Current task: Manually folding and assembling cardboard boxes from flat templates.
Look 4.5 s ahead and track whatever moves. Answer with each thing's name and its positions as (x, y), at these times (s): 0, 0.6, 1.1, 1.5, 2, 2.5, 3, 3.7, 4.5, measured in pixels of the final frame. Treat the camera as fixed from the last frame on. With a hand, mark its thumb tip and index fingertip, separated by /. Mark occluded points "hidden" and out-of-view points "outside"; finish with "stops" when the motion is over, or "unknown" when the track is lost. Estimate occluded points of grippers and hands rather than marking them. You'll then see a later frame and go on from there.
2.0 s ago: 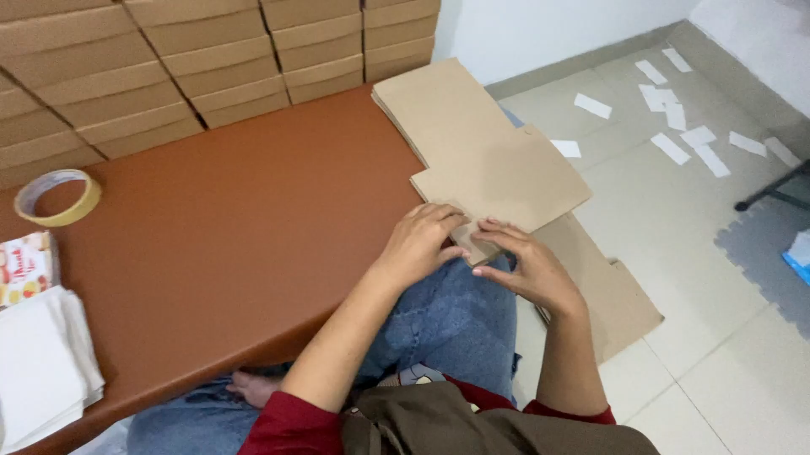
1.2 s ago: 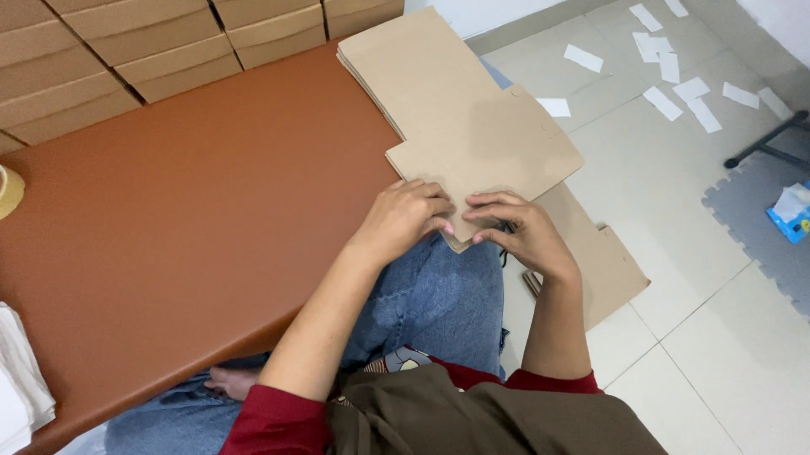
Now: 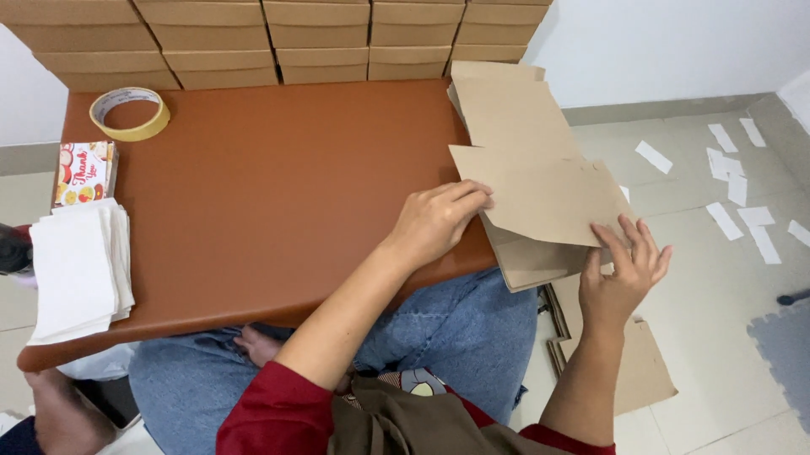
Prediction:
brown cardboard box template: (525, 162) (418, 208) (283, 195) (287, 188) (276, 195) (280, 201) (293, 199) (292, 208) (300, 213)
left hand: (475, 204)/(486, 203) (325, 282)/(335, 270) (234, 286)/(235, 282) (234, 254)/(231, 247) (211, 271)/(228, 246) (248, 335)/(223, 262) (199, 242)/(175, 224) (213, 234)/(200, 214) (232, 236)/(209, 208)
right hand: (597, 248)/(594, 229) (492, 293)/(477, 284) (375, 249)/(358, 245) (363, 241)/(344, 227) (213, 346)/(217, 282) (354, 315)/(345, 243) (389, 224)/(413, 176) (318, 285)/(308, 253) (356, 261)/(358, 224)

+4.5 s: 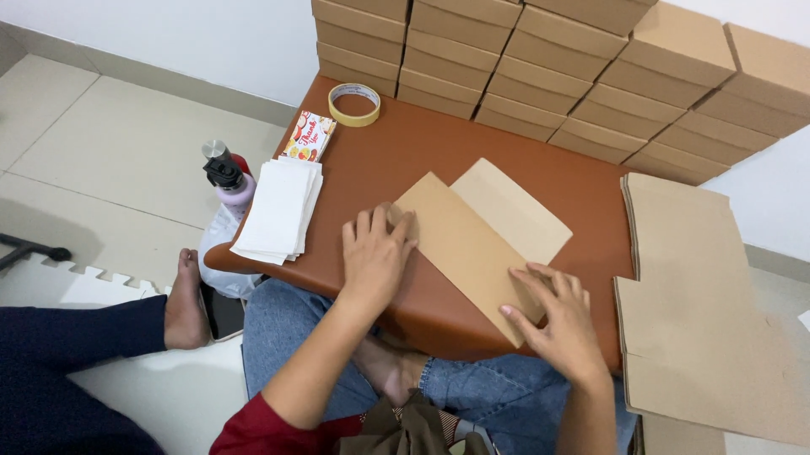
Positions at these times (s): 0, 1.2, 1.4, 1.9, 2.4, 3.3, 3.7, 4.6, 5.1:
brown cardboard box template: (475, 245) (465, 259) (466, 259) (468, 262) (485, 251) (499, 247) (461, 247) (456, 246) (454, 229)
left hand: (412, 240)/(407, 211) (463, 271)/(458, 232) (464, 269)/(459, 231) (489, 338)/(497, 284) (414, 287)/(419, 260) (431, 292)/(421, 254) (419, 287)/(435, 240) (443, 290)/(442, 257) (463, 309)/(458, 250)
right hand: (503, 308)/(513, 274) (499, 260)/(517, 238) (506, 236)/(526, 214) (486, 356)/(502, 312) (547, 334)/(554, 313) (575, 283)/(633, 256) (446, 308)/(460, 262) (478, 260)/(494, 223) (539, 231)/(531, 227)

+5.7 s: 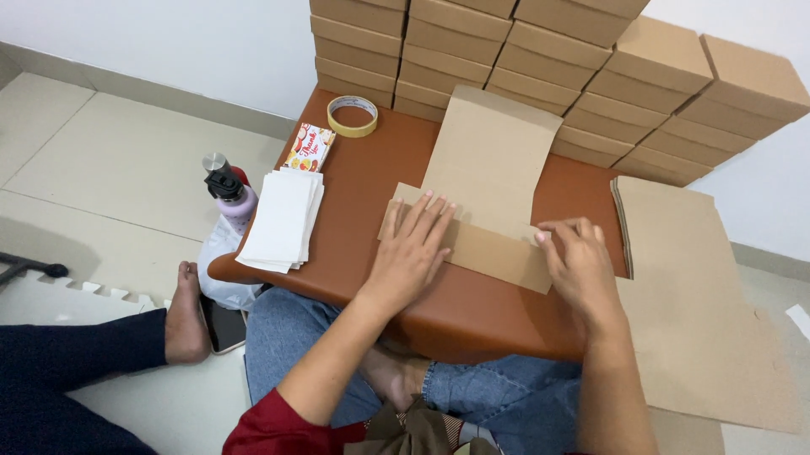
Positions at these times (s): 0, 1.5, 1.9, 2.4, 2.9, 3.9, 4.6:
left hand: (446, 250)/(455, 207) (480, 335)/(478, 296) (424, 320)/(395, 275) (468, 353)/(448, 289) (459, 293)/(452, 258) (463, 301)/(458, 269) (458, 301)/(421, 219)
right hand: (543, 240)/(543, 232) (490, 300)/(501, 269) (481, 306)/(495, 283) (482, 319)/(496, 288) (499, 309)/(496, 290) (495, 308)/(504, 265) (480, 276)/(500, 237)

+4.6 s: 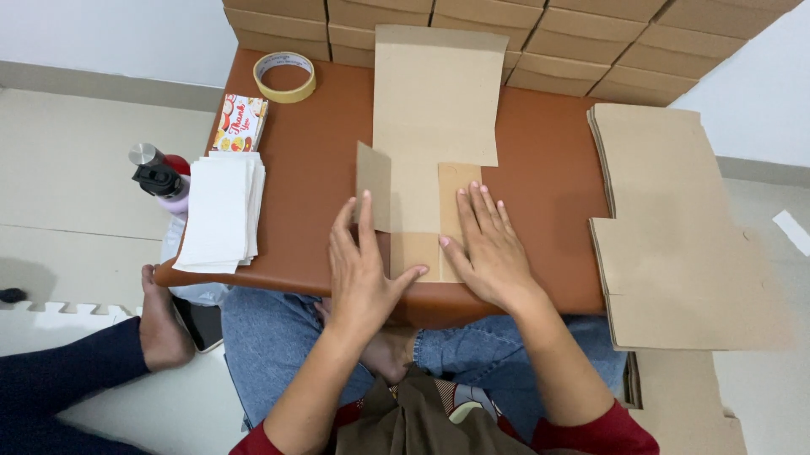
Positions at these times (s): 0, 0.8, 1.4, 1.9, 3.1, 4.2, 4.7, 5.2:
brown cardboard box template: (430, 158) (433, 162) (444, 219) stops
left hand: (423, 274)/(366, 192) (426, 277)/(412, 174) (480, 294)/(467, 232) (462, 276)/(461, 231) (446, 229)/(413, 186) (413, 187)/(414, 143) (430, 136)/(399, 104) (437, 134)/(418, 89)
right hand: (445, 242)/(462, 195) (429, 288)/(458, 220) (466, 289)/(480, 243) (460, 255)/(477, 205) (441, 248)/(448, 198) (457, 190)/(471, 154) (450, 142)/(474, 119) (448, 142)/(474, 115)

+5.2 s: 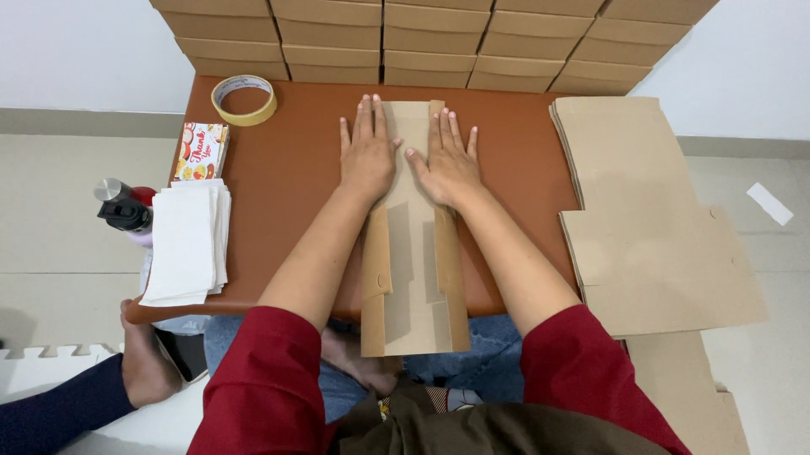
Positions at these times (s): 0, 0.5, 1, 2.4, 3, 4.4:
brown cardboard box template: (411, 222) (413, 225) (411, 199) (399, 194) (393, 194) (392, 194)
left hand: (400, 141)/(377, 99) (403, 137)/(380, 107) (343, 135)/(308, 139) (465, 261)/(466, 265) (471, 264)/(457, 283) (470, 279)/(473, 261)
right hand: (410, 148)/(435, 120) (408, 133)/(435, 110) (499, 159)/(506, 117) (497, 253)/(495, 252) (486, 258)/(489, 260) (481, 256)/(477, 265)

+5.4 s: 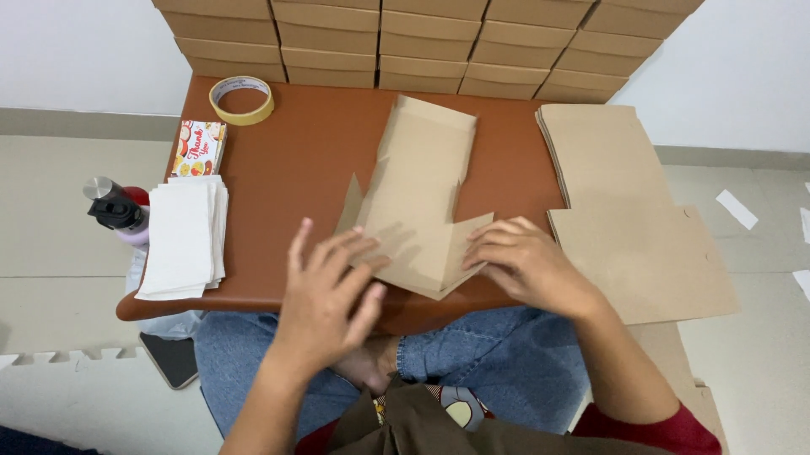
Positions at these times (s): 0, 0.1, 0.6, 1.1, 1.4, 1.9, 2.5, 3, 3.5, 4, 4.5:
left hand: (379, 287)/(387, 265) (434, 328)/(421, 286) (365, 301)/(363, 307) (385, 270)/(381, 267) (375, 271)/(370, 269) (371, 272)/(367, 276) (374, 274)/(371, 277) (388, 308)/(382, 273) (377, 291)/(375, 286) (386, 267)/(386, 260) (395, 265)/(396, 267)
right hand: (481, 267)/(472, 271) (453, 282)/(449, 275) (444, 275)/(437, 268) (405, 273)/(404, 278) (397, 275)/(402, 288) (390, 280)/(397, 293) (391, 279)/(395, 291) (398, 272)/(388, 260) (389, 281)/(395, 278) (439, 271)/(431, 235) (468, 254)/(464, 252)

